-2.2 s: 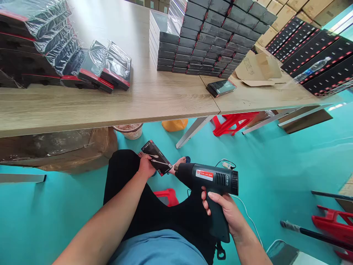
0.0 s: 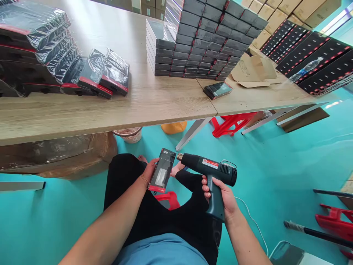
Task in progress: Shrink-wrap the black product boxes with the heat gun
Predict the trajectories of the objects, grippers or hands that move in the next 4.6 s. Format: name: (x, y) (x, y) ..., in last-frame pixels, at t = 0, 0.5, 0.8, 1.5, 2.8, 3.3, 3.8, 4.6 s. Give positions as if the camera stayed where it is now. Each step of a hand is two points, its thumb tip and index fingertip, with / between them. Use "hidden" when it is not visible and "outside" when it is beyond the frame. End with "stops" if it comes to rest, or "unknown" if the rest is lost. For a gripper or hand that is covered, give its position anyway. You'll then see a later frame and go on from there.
black heat gun: (211, 169) (201, 167) (209, 161) (195, 180) (197, 176) (205, 178) (208, 183) (201, 170)
black product box in plastic film: (163, 170) (162, 173) (164, 170) (164, 168) hidden (156, 161) (157, 163) (162, 162)
right hand: (211, 177)/(206, 176) (199, 180)/(194, 178) (199, 172)/(197, 172) (197, 195)/(197, 196) (189, 190)/(186, 189) (203, 191)/(198, 188) (207, 197)/(201, 195) (198, 182)/(193, 181)

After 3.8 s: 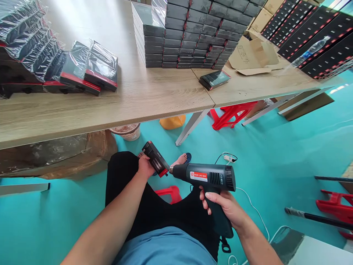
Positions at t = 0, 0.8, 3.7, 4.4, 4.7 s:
black heat gun: (206, 177) (198, 165) (203, 155) (194, 172) (200, 160)
black product box in plastic film: (156, 159) (160, 158) (164, 158) (157, 164) (161, 168)
left hand: (151, 156)/(152, 153) (162, 163)/(160, 156) (160, 159)/(161, 155) (155, 153)/(159, 153) (158, 149)/(169, 156)
right hand: (205, 191)/(200, 189) (195, 177)/(191, 176) (195, 169)/(194, 170) (194, 191)/(191, 189) (197, 173)/(195, 172)

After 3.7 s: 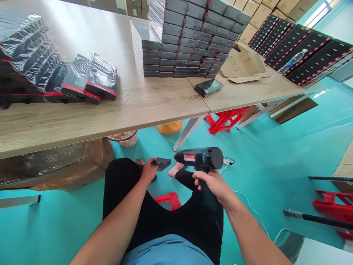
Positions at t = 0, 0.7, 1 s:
black heat gun: (200, 159) (192, 176) (198, 164)
black product box in plastic film: (162, 163) (155, 170) (159, 174)
left hand: (158, 165)/(158, 161) (152, 159)/(157, 159) (156, 155)/(167, 161)
right hand: (194, 173)/(192, 174) (193, 195)/(190, 194) (196, 177)/(193, 177)

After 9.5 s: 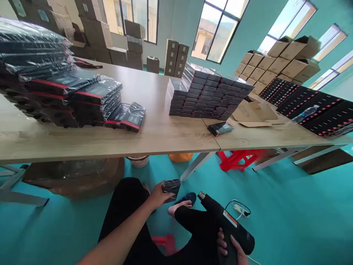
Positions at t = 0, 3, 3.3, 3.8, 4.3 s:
black heat gun: (227, 223) (212, 235) (203, 235) (199, 194) (204, 219)
black product box in plastic film: (172, 188) (165, 206) stops
left hand: (175, 198)/(173, 189) (173, 195)/(169, 197) (172, 194)/(166, 196) unknown
right hand: (230, 235)/(223, 231) (211, 257)/(207, 254) (202, 260)/(199, 257) (193, 208)/(193, 209) (202, 239)/(200, 239)

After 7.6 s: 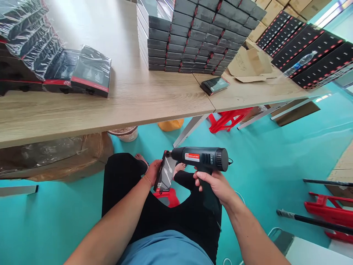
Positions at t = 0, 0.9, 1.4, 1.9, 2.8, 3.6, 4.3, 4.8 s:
black heat gun: (202, 158) (205, 175) (198, 179) (204, 175) (208, 172) (212, 180) (209, 165) (205, 154)
black product box in plastic film: (166, 172) (165, 167) (155, 161) (156, 161) (158, 160) (159, 162) (164, 171) (165, 172)
left hand: (163, 160)/(169, 164) (159, 156)/(166, 157) (149, 154)/(154, 156) (149, 154)/(154, 156) (147, 154)/(154, 154) (154, 160)/(154, 157) (163, 164)/(163, 163) (164, 166)/(165, 163)
right hand: (197, 172)/(196, 176) (201, 194)/(199, 194) (197, 193)/(194, 193) (196, 189)/(193, 188) (204, 185)/(198, 183) (210, 198)/(204, 196) (205, 179)/(200, 177) (202, 169)/(198, 171)

